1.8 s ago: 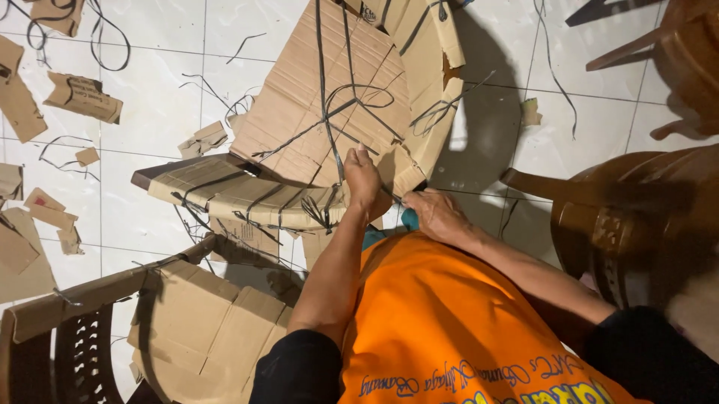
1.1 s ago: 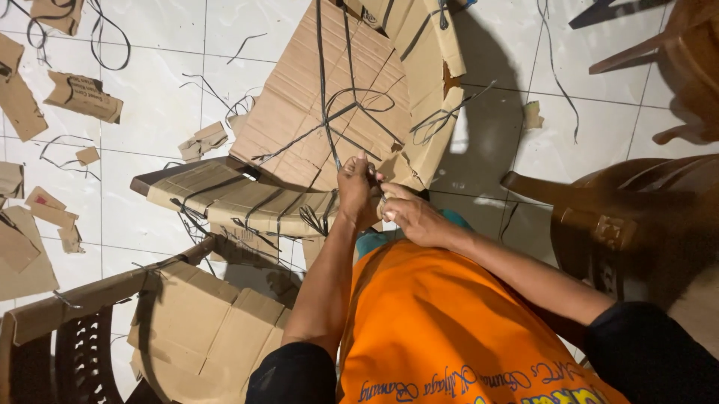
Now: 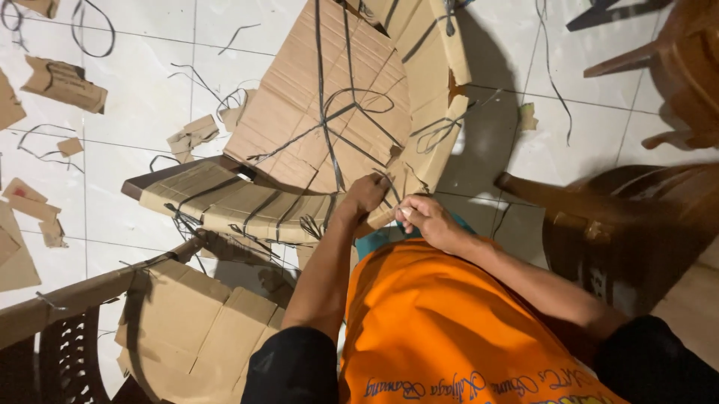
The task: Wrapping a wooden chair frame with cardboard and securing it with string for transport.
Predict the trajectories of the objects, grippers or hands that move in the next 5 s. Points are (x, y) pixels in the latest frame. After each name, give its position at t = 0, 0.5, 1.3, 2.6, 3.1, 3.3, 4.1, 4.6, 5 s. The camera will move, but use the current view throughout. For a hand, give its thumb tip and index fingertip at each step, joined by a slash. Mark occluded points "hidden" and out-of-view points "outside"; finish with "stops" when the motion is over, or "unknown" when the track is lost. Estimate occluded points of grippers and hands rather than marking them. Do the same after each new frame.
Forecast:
piece of black plastic string: (392, 190) (399, 204) (396, 216) (406, 202) (399, 200) (400, 198) (389, 202) (393, 202) (392, 213)
left hand: (388, 180)/(386, 181) (406, 183)/(410, 201) (375, 177)/(388, 191) (405, 193)/(400, 216) (402, 208)/(399, 216) (401, 204)/(398, 216) (389, 192)/(391, 207) (392, 193)/(393, 207) (397, 196)/(395, 208)
right hand: (405, 208)/(399, 218) (403, 212)/(399, 220) (424, 226)/(420, 230) (415, 207)/(414, 214) (402, 194)/(401, 195) (406, 193)/(400, 186) (392, 211)/(392, 194) (407, 202)/(401, 198) (406, 214)/(399, 214)

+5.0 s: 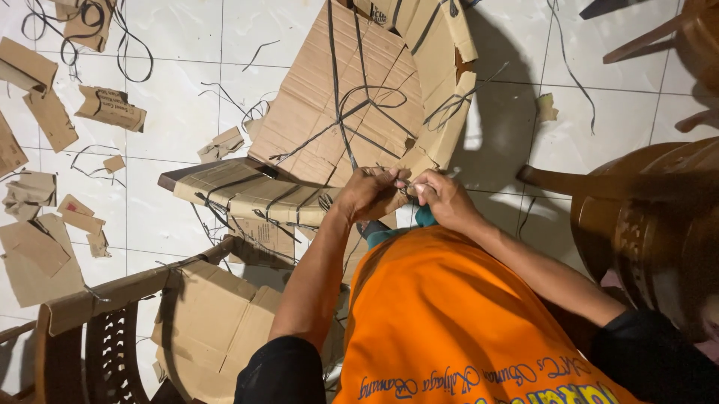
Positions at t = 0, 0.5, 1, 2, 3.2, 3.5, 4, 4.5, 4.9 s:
piece of black plastic string: (406, 186) (402, 191) (403, 187) (399, 179) (409, 186) (410, 186) (411, 172) stops
left hand: (409, 168)/(409, 180) (400, 179)/(401, 174) (398, 183)/(395, 172) (400, 171)/(398, 172) (397, 166)/(396, 171) (401, 168)/(400, 172) (415, 180)/(419, 185) (415, 178)/(417, 184) (410, 172)/(412, 183)
right hand: (420, 187)/(413, 189) (418, 198)/(399, 194) (421, 190)/(408, 188) (407, 194)/(406, 183) (434, 165)/(433, 171) (433, 166)/(434, 173) (412, 165)/(410, 168) (411, 162)/(414, 163) (411, 172)/(413, 168)

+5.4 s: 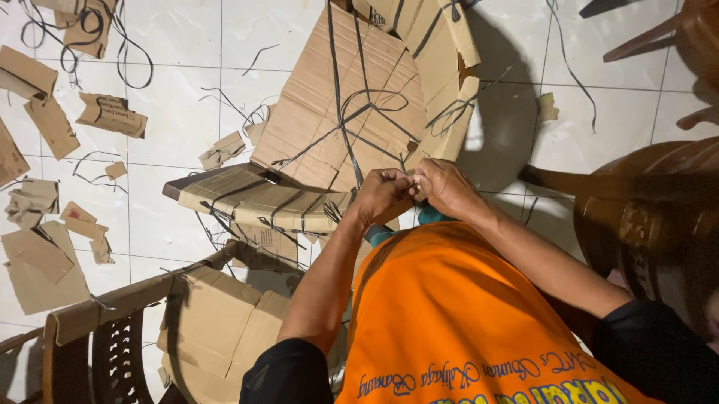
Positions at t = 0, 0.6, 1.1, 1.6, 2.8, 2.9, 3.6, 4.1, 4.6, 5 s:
cardboard-wrapped wooden chair: (364, 123) (364, 123) (364, 123) (364, 123) (364, 123) (364, 123) (362, 122) (386, 124) (437, 108) (440, 116)
piece of black plastic string: (410, 180) (410, 184) (407, 193) (410, 189) (406, 192) (404, 191) (527, 155) stops
left hand: (413, 178)/(411, 185) (409, 184)/(406, 184) (409, 188)/(404, 184) (413, 196)/(414, 178) (398, 194)/(388, 193) (396, 194)/(384, 191) (395, 214)/(383, 192) (420, 208)/(414, 201) (527, 190)/(507, 163) (447, 218)/(424, 207)
right hand: (418, 180)/(421, 176) (415, 181)/(416, 179) (415, 199)/(415, 198) (413, 199)/(413, 199) (416, 192)/(420, 189) (419, 197)/(422, 195) (426, 152)/(460, 141) (456, 145)/(476, 134) (533, 108)/(550, 90) (543, 98)/(578, 75)

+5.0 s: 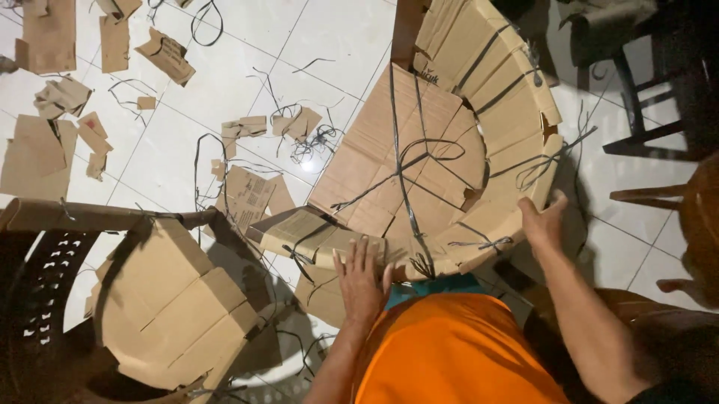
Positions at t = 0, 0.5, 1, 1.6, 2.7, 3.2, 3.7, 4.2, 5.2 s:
cardboard-wrapped wooden chair: (422, 175) (415, 178) (418, 179) (416, 182) (414, 184) (416, 185) (414, 186) (407, 192) (427, 181)
left hand: (392, 266)/(377, 247) (382, 278)/(375, 257) (396, 275)/(394, 263) (376, 280)/(376, 260) (364, 290)/(366, 266) (362, 292)/(364, 267) (360, 292)/(365, 270) (364, 318)/(352, 288) (338, 329)/(338, 326)
right hand: (518, 200)/(556, 194) (492, 224)/(540, 211) (513, 221)/(563, 204) (516, 218)/(557, 199) (524, 210)/(561, 196) (508, 229)/(560, 225) (515, 227)/(564, 222) (515, 231)/(553, 220) (523, 222)/(570, 215)

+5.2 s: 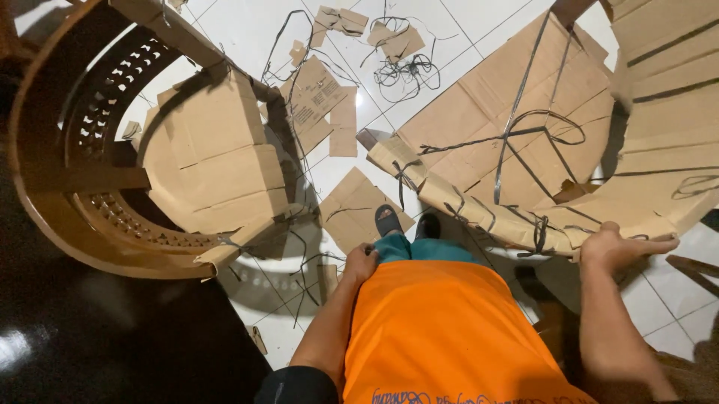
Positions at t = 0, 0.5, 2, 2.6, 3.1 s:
left hand: (376, 249)/(373, 247) (378, 252)/(375, 249) (359, 269)/(357, 265) (363, 265)/(362, 263) (363, 259)/(363, 257)

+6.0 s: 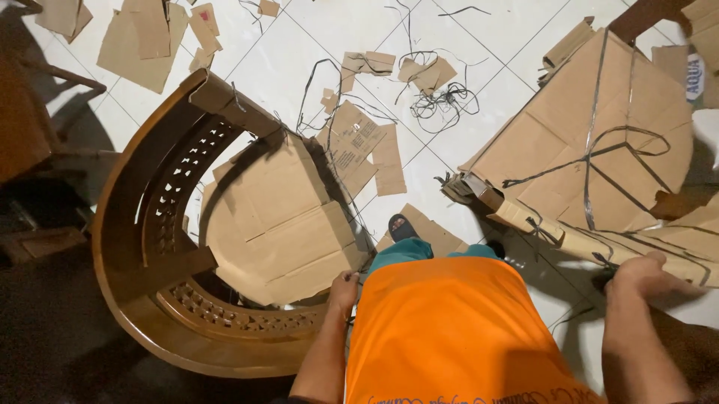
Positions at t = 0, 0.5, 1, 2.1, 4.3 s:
right hand: (667, 259)/(708, 294) (626, 348)/(651, 292) (663, 261)/(709, 291) (673, 263)/(706, 286) (675, 263)/(712, 288)

